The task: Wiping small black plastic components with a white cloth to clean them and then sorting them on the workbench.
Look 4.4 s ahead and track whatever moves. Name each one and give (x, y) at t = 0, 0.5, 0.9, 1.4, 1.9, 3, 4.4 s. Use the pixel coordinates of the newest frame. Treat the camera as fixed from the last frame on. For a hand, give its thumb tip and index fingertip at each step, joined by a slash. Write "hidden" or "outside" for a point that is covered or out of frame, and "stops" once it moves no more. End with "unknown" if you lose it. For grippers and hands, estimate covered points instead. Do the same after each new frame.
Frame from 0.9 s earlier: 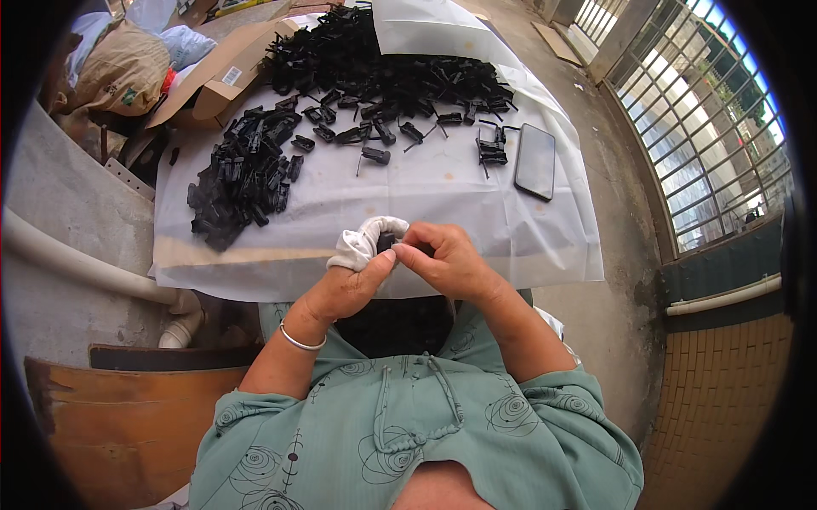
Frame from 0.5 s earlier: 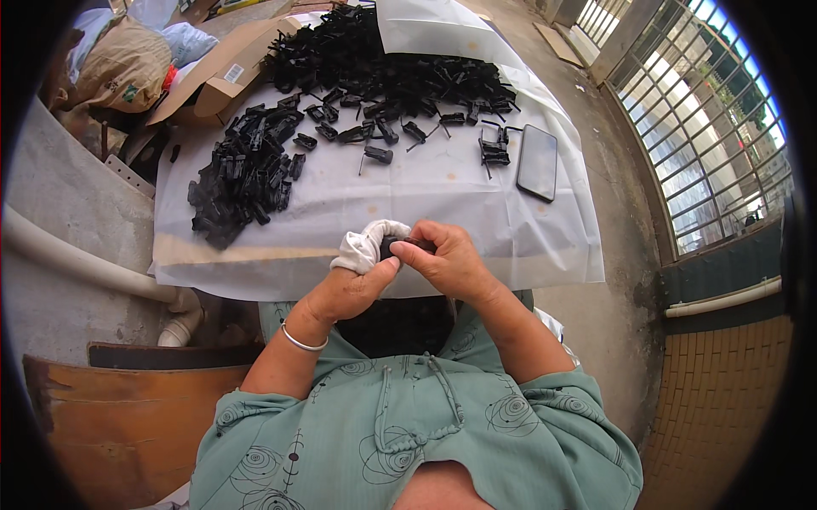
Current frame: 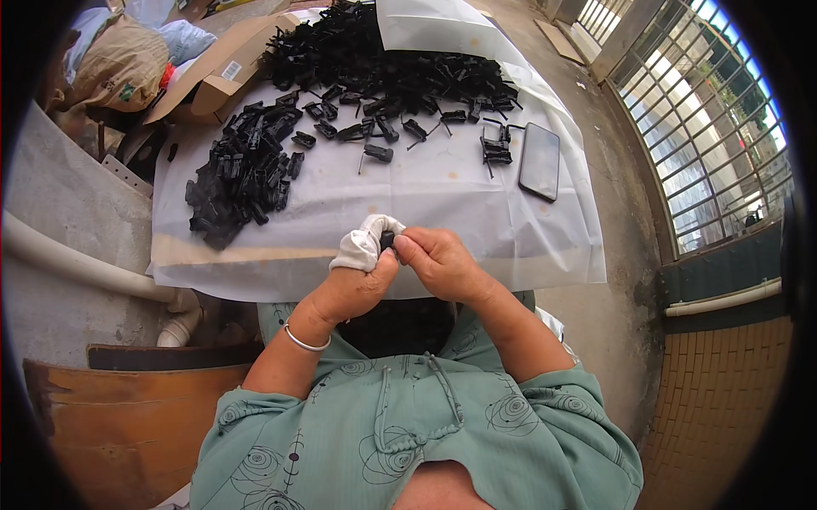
small black plastic component: (387, 240) (390, 235) (306, 143) (301, 162) stops
small black plastic component: (498, 157) (498, 157) (500, 157) (411, 207) (406, 217) (400, 231) (378, 224)
left hand: (390, 253)/(402, 236) (392, 247)/(401, 230) (321, 182)/(320, 139) (410, 219)/(407, 197) (405, 231)/(407, 214) (399, 240)/(413, 215) (383, 236)/(390, 218)
right hand: (396, 242)/(401, 256) (395, 236)/(403, 246) (489, 172)/(498, 177) (422, 239)/(421, 236) (416, 225)/(420, 240) (411, 237)/(416, 238) (388, 223)/(396, 241)

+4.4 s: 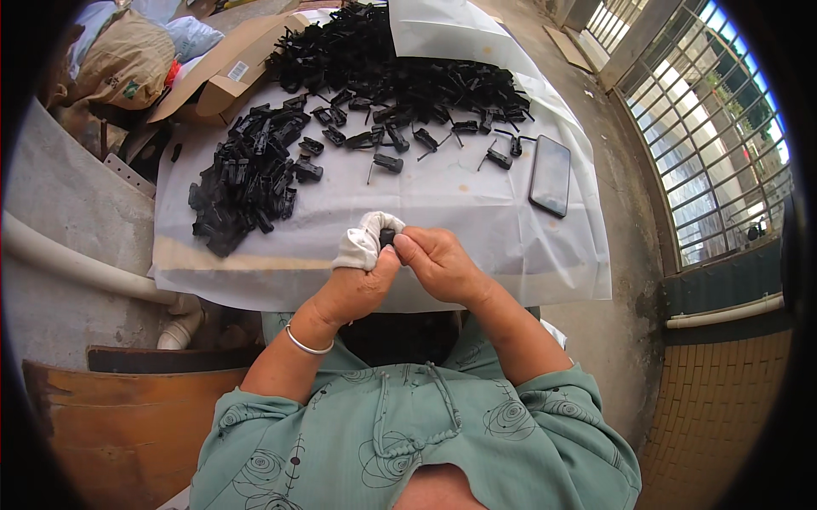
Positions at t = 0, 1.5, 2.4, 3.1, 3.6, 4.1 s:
small black plastic component: (387, 238) (327, 186) stops
small black plastic component: (388, 163) (376, 230) (413, 236) (398, 232) (398, 241) (373, 220)
left hand: (391, 250)/(398, 232) (352, 207)/(366, 206) (406, 254)/(409, 220) (402, 244)/(401, 218) (396, 250)/(404, 221) (378, 232)/(384, 209)
right hand: (396, 237)/(404, 255) (403, 227)/(387, 206) (410, 234)/(416, 226) (410, 241)/(411, 255) (401, 239)/(399, 265) (410, 249)/(409, 241)

